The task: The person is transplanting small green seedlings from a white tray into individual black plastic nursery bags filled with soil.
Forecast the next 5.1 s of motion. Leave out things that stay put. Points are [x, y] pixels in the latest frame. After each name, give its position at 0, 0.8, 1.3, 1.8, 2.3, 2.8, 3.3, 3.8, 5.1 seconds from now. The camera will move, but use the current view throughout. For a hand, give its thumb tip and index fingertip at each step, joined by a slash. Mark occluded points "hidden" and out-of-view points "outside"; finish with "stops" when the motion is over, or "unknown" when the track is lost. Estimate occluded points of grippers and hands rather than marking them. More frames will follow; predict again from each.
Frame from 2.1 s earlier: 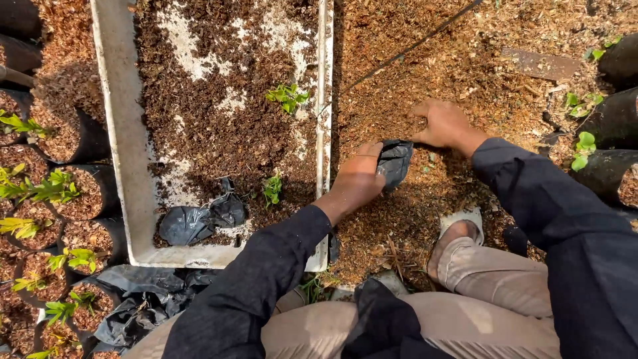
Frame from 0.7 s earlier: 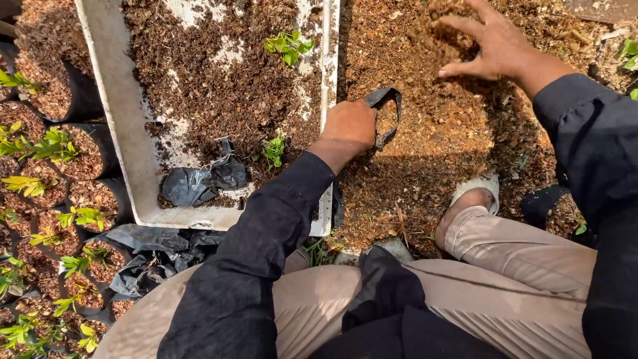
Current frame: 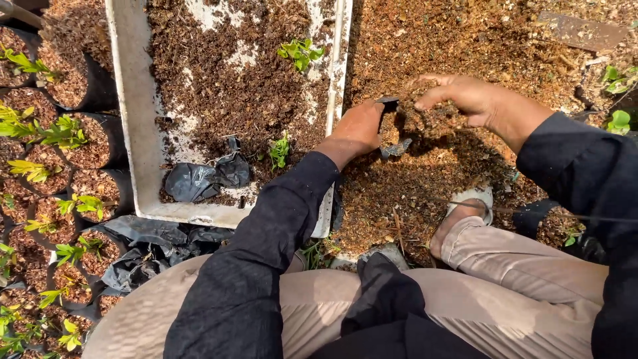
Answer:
black plastic nursery bag: [395, 128] [394, 127] [386, 133] [386, 133] [386, 132] [384, 138] [381, 134] [378, 127] [356, 162]
white plastic tray with soil: [231, 82] [231, 82] [218, 24] [215, 61] [218, 93] stops
left hand: [371, 138]/[384, 110] [371, 111]/[386, 82] [310, 38]/outside [333, 74]/[350, 35] [360, 139]/[372, 128] [369, 144]/[377, 109] [376, 125]/[365, 124] [369, 146]/[358, 135] [271, 92]/[278, 83]
right hand: [415, 106]/[414, 87] [412, 11]/outside outside [418, 98]/[402, 59] [434, 107]/[423, 79] [388, 146]/[382, 146] [378, 140]/[378, 132] [384, 143]/[375, 140] [379, 140]/[379, 138]

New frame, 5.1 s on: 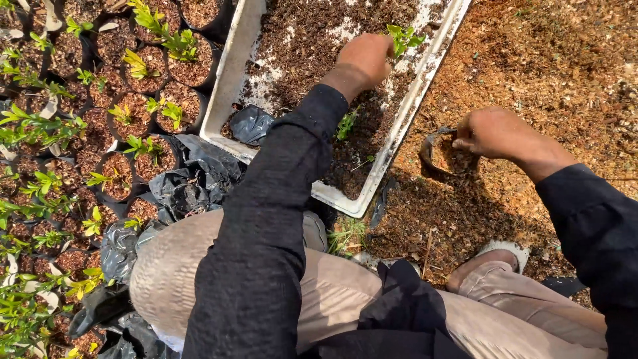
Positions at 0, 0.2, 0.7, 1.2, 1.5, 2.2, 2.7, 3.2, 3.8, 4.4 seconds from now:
black plastic nursery bag: [444, 155] [462, 142] stops
small clump of green seedlings: [346, 125] [346, 125] [346, 125] [361, 29] [365, 29] [368, 32] [354, 32] [348, 33] [319, 42] [306, 57]
single green seedling: hidden hidden hidden hidden hidden hidden hidden hidden [379, 56] [418, 49]
left hand: [383, 70]/[391, 65] [333, 91]/[343, 78] [331, 117]/[341, 98] [372, 51]/[358, 28] [371, 51]/[364, 23] [375, 51]/[375, 33] [356, 41]/[359, 43] [356, 49]/[358, 49] [334, 43]/[330, 59] [319, 64]/[310, 78]
right hand: [462, 148]/[462, 148] [462, 119]/[460, 102] [407, 88]/[403, 75] [375, 60]/[384, 38] [384, 45]/[386, 30] [388, 40]/[387, 40] [378, 51]/[377, 46] [376, 55]/[376, 53] [377, 64]/[375, 58] [410, 71]/[412, 58]

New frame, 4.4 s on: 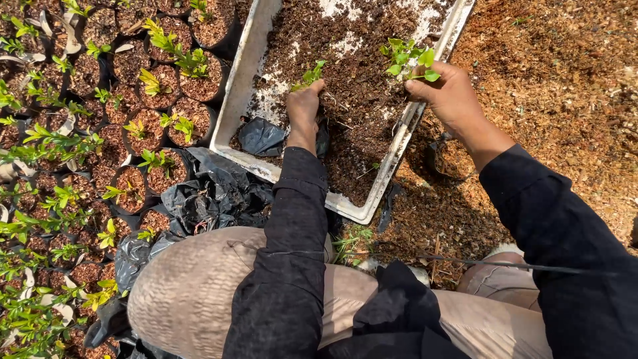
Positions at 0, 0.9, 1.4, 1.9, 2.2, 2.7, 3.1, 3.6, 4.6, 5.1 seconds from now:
black plastic nursery bag: [449, 160] [471, 155] [460, 163] stops
small clump of green seedlings: [310, 77] [319, 97] stops
single green seedling: [417, 68] [452, 112] [468, 134] [469, 139] [457, 155] [457, 154] [476, 144] [477, 140] [478, 146] [479, 148]
left hand: [323, 83]/[315, 96] [467, 185]/[474, 147] [447, 146]/[450, 145] [464, 155]/[469, 142] [454, 165]/[456, 162] [452, 169]/[452, 150] [454, 150]/[476, 137] [452, 140]/[481, 130] [487, 169]/[485, 178] [456, 158]/[478, 146]
right hand: [410, 89]/[412, 76] [488, 145]/[487, 139] [503, 126]/[501, 124] [509, 170]/[508, 138] [511, 174]/[505, 154] [474, 154]/[478, 140] [512, 189]/[499, 166] [480, 167]/[483, 151] [486, 152]/[448, 133] [500, 171]/[489, 142]

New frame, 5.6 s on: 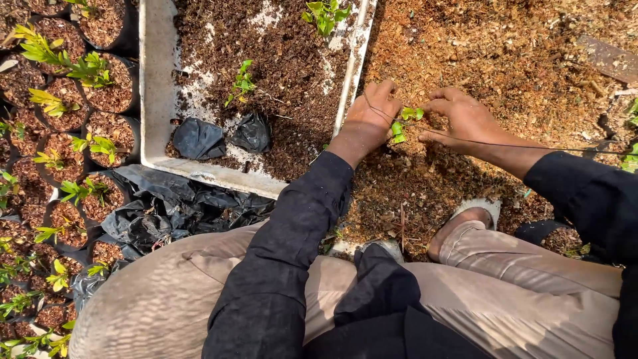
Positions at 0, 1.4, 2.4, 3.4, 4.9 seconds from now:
black plastic nursery bag: [406, 132] [406, 132] [402, 124] [403, 126] outside
left hand: [384, 132]/[398, 109] [413, 117]/[411, 107] [386, 123]/[390, 117] [392, 119]/[376, 113] unknown
right hand: [426, 136]/[422, 112] [449, 145]/[440, 125] [421, 117]/[414, 107] [423, 128]/[418, 108] unknown

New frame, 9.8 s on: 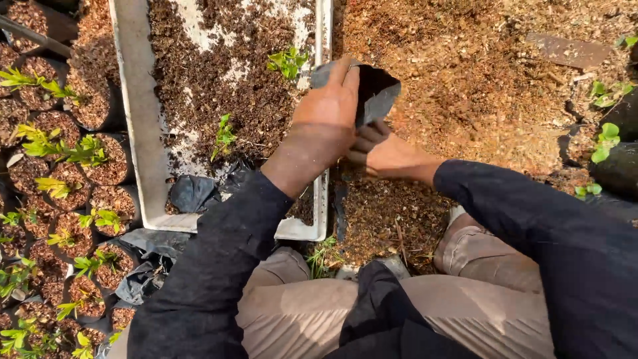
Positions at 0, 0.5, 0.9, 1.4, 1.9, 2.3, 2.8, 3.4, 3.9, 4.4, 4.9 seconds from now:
black plastic nursery bag: [364, 92] [408, 140] [408, 146] [400, 161] [386, 144] [393, 147] [386, 153] [377, 150] [372, 152] [381, 146] [380, 144]
left hand: [337, 116]/[354, 66] [389, 158]/[397, 122] [387, 162]/[391, 132] [379, 168]/[383, 131] [369, 164]/[373, 126] [371, 165]/[380, 143] [369, 157]/[368, 131] [355, 165]/[370, 146] [350, 154]/[369, 136] [348, 150]/[374, 120] [360, 151]/[357, 133]
right hand: [362, 163]/[357, 151] [413, 111]/[403, 63] [410, 114]/[404, 90] [387, 147]/[410, 123] [434, 148]/[414, 111] [435, 139]/[417, 121] [374, 144]/[379, 106] [396, 138]/[394, 120] [409, 180]/[395, 155] [376, 156]/[375, 136] [382, 152]/[366, 151]

